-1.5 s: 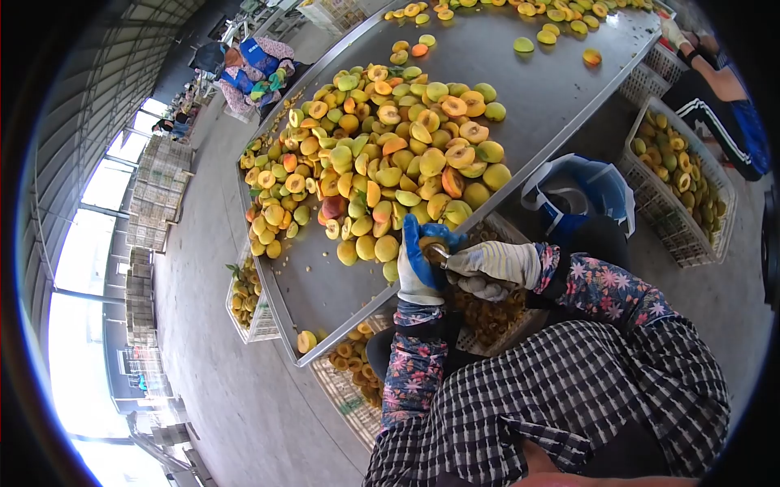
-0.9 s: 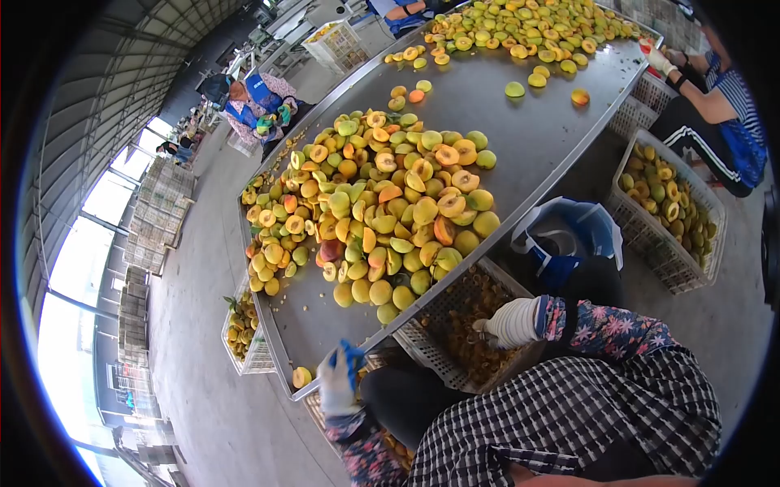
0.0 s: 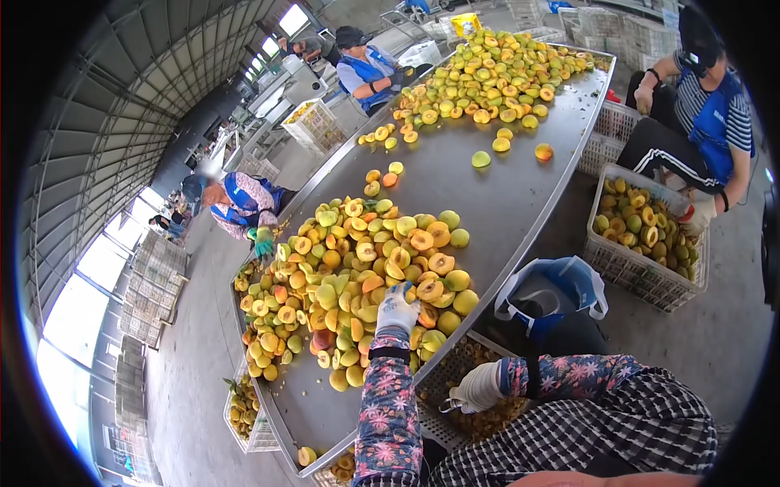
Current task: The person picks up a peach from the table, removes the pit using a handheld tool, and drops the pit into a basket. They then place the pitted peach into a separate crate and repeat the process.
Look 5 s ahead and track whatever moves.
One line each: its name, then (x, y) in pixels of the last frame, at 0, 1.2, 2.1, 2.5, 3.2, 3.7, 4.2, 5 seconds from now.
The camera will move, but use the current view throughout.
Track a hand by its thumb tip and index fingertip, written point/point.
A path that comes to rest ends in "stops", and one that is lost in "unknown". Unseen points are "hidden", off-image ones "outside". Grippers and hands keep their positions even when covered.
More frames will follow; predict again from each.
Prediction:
metal pitting tool: (448, 405) (407, 375) (416, 381) (407, 387) (477, 405) (449, 408) (411, 389) (409, 394)
yellow peach half: (411, 295) (395, 370) (399, 373) (402, 381) (352, 450) hidden hidden hidden
yellow-orange peach half: (372, 375) (372, 375) (372, 375) (372, 375) (372, 375) (352, 373) (362, 387) (393, 392)
left hand: (418, 305)/(406, 283) (371, 366)/(385, 354) (372, 366)/(392, 356) (374, 362)/(401, 363) (338, 434)/(340, 429) (371, 369)/(355, 366) (338, 395)/(346, 370) (370, 389)/(375, 371)
right hand: (467, 411)/(466, 403) (417, 383)/(421, 369) (419, 392)/(421, 379) (411, 392)/(425, 405) (487, 411)/(481, 396) (472, 410)/(444, 397) (427, 406)/(420, 387) (422, 406)/(414, 387)

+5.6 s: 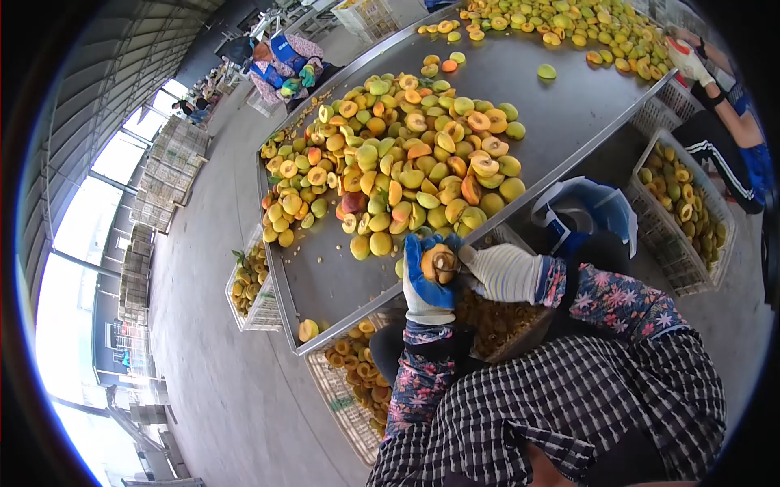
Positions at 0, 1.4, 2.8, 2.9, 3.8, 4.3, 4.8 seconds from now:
metal pitting tool: (448, 267) (462, 279) (499, 294) (494, 294) (434, 269) stops
yellow-orange peach half: (439, 263) (459, 270) hidden hidden hidden hidden hidden
yellow-green peach half: (401, 268) (401, 268) (401, 268) (402, 268) (418, 269) (425, 272) (427, 270)
left hand: (412, 244)/(427, 237) (441, 236)/(469, 259) (392, 272)/(381, 266) (411, 262)/(395, 253) (421, 262)/(416, 246) (411, 262)/(422, 250) (395, 251)/(415, 242)
right hand: (465, 278)/(466, 267) (462, 288)/(472, 304) (511, 302)/(497, 283) (510, 304)/(497, 284) (447, 286)/(446, 265) (456, 285)/(451, 261) (459, 280)/(458, 264)

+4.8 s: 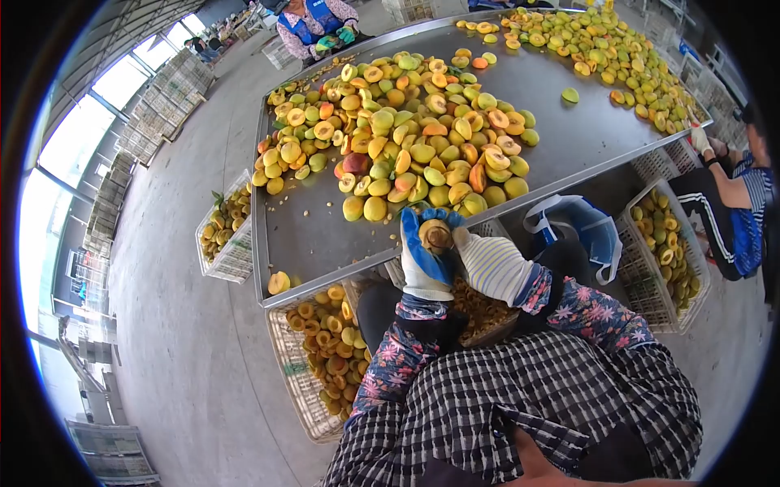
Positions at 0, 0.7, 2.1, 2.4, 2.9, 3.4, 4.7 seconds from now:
metal pitting tool: (444, 240) (449, 254) (482, 281) (484, 277) (444, 244) (461, 230) (454, 252)
yellow-green peach half: hidden hidden (416, 212) (413, 224) (430, 237) (446, 233) (446, 247)
left hand: (405, 211)/(427, 207) (420, 216)/(442, 226) (426, 219)/(411, 207) (410, 212)/(411, 207) (400, 220)/(427, 211) (432, 226)/(444, 210) (428, 230)/(441, 224)
right hand: (460, 255)/(461, 240) (453, 272)/(451, 260) (494, 295)/(475, 263) (496, 292)/(483, 264) (454, 263)/(460, 242) (457, 249)/(463, 230) (466, 275)/(470, 251)

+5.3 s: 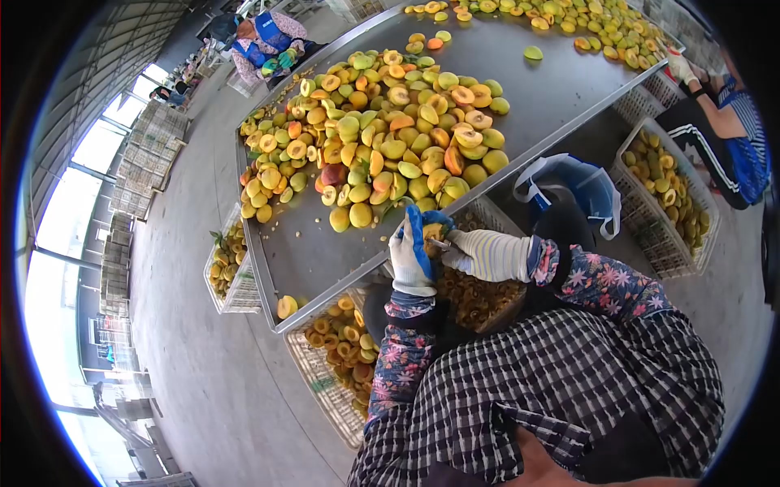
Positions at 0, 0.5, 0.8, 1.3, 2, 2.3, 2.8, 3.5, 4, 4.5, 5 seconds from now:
metal pitting tool: (439, 245) (440, 243) (446, 242) (487, 276) (481, 282) (468, 262) (427, 240) (437, 250) (436, 251) (434, 254) (432, 263)
yellow-green peach half: (433, 237) (435, 236) (444, 231) (353, 299) hidden hidden hidden hidden hidden hidden hidden
yellow peach half: (361, 215) (361, 215) (361, 215) (361, 215) (359, 217) (359, 217) (414, 241) (412, 242) (418, 244) (421, 247) (424, 254)
left hand: (424, 218)/(433, 219) (420, 205)/(443, 211) (415, 200)/(436, 206) (339, 279)/(350, 278) (374, 213)/(338, 195) (342, 214)/(350, 200) (404, 233)/(405, 213) (386, 230)/(403, 213) (425, 236)/(412, 220) (403, 233)/(416, 221) (400, 229)/(424, 233)
right hand: (441, 261)/(439, 255) (439, 258)/(445, 267) (448, 257)/(448, 261) (493, 281)/(486, 262) (495, 291)/(486, 270) (476, 276)/(476, 258) (438, 253)/(442, 231) (446, 264)/(448, 249) (441, 265)/(445, 248) (438, 271)/(437, 256) (439, 276)/(434, 270)

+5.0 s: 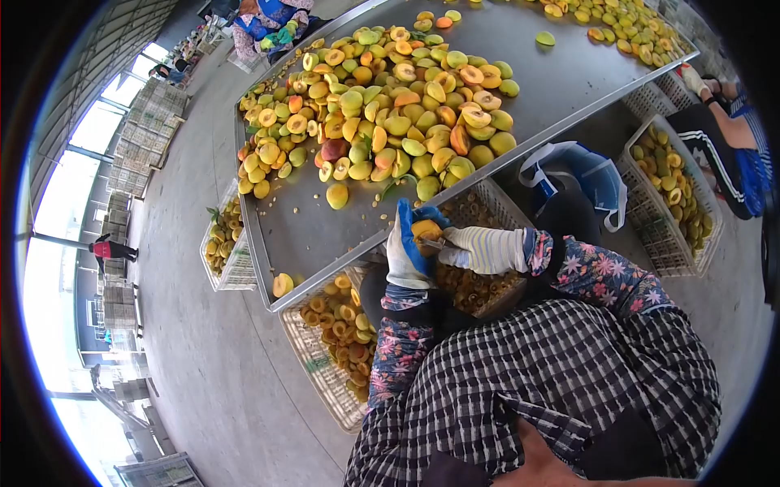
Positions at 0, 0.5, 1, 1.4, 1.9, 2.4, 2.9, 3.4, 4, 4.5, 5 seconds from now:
metal pitting tool: (434, 245) (437, 239) (453, 239) (500, 270) (481, 266) (469, 241) (423, 222) (426, 225) (439, 234) stops
yellow peach half: (427, 235) (427, 233) (446, 231) (351, 296) hidden hidden hidden hidden hidden hidden hidden
yellow peach half: (338, 196) (338, 196) (338, 196) (338, 196) (331, 187) (334, 193) (409, 218) (415, 218) (427, 231) (425, 224) (421, 226)
left hand: (402, 208)/(427, 212) (400, 201)/(431, 210) (429, 200)/(448, 207) (349, 276)/(342, 270) (343, 192)/(317, 182) (317, 193)/(328, 179) (372, 209)/(397, 190) (382, 208)/(407, 193) (416, 220)/(421, 209) (407, 214)/(414, 202) (382, 209)/(416, 205)
right hand: (442, 258)/(436, 251) (438, 251)/(446, 266) (456, 245)/(463, 270) (504, 276)/(491, 256) (498, 274)/(483, 256) (480, 253)/(469, 229) (440, 239)/(440, 216) (446, 240)/(444, 220) (457, 235)/(457, 228) (452, 249)/(451, 238) (450, 250)/(445, 246)

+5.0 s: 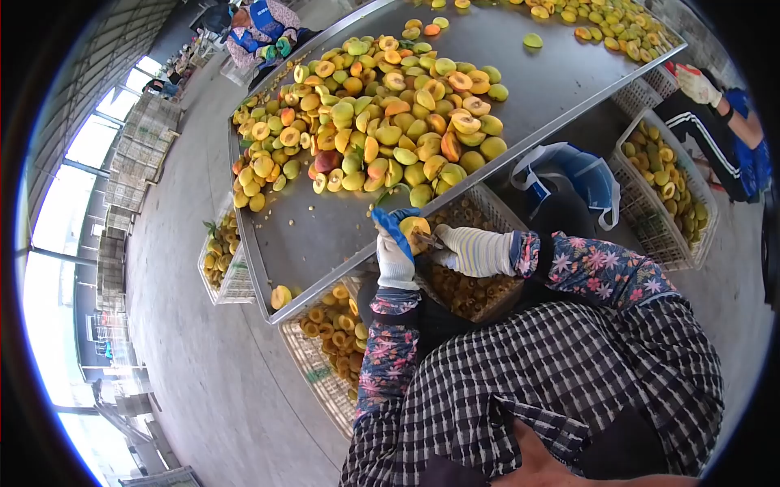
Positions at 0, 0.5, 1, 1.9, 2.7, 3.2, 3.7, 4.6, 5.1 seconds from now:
metal pitting tool: (431, 241) (430, 243) (422, 231) (429, 248) (427, 247) (469, 269) (475, 265) (473, 271) (429, 227)
yellow-green peach half: (420, 196) (420, 196) (420, 196) (420, 196) (420, 196) (420, 196) (420, 193) (410, 212) (402, 225)
left hand: (375, 218)/(409, 213) (388, 212)/(413, 216) (391, 217)/(395, 203) (402, 217)/(419, 217) (389, 212)/(421, 218) (349, 257)/(353, 261) (422, 193)/(403, 184) (388, 209)/(375, 206) (376, 212)/(393, 199)
right hand: (445, 256)/(439, 252) (438, 264)/(428, 248) (427, 251)/(425, 235) (441, 262)/(438, 248) (436, 254)/(444, 274) (478, 276)/(478, 268) (481, 276)/(466, 256) (488, 282)/(461, 262) (445, 248)/(443, 225)

